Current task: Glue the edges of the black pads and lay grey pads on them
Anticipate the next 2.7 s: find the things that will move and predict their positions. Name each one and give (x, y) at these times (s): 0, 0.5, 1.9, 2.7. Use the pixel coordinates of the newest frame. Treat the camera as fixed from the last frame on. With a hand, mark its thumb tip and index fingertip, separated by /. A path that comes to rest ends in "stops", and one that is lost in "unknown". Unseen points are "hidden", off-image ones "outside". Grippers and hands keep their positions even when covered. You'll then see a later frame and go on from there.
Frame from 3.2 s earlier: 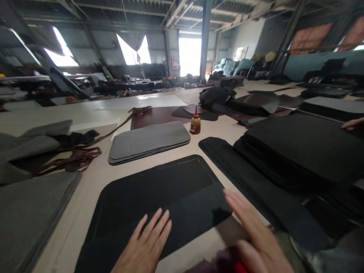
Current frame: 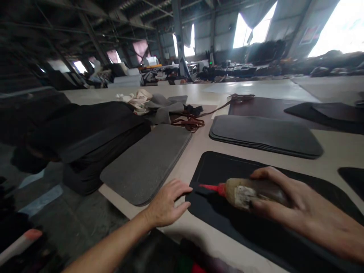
glue bottle with red nozzle: hidden (221, 203) (217, 198) (239, 206)
left hand: (189, 203)/(194, 192) (194, 210)/(194, 193) stops

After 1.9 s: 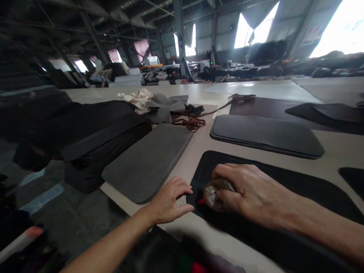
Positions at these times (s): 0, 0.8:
glue bottle with red nozzle: (218, 194) (235, 199)
right hand: (223, 190)/(223, 191) (242, 196)/(241, 197)

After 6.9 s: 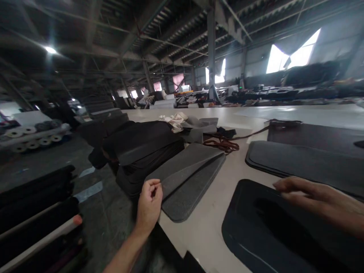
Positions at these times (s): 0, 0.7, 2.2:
grey rounded pad: (183, 167) (181, 191) (321, 218)
left hand: (161, 185)/(159, 183) (146, 209)/(146, 206) (224, 177)/(218, 172)
right hand: (277, 191)/(272, 189) (224, 163)/(224, 168) outside

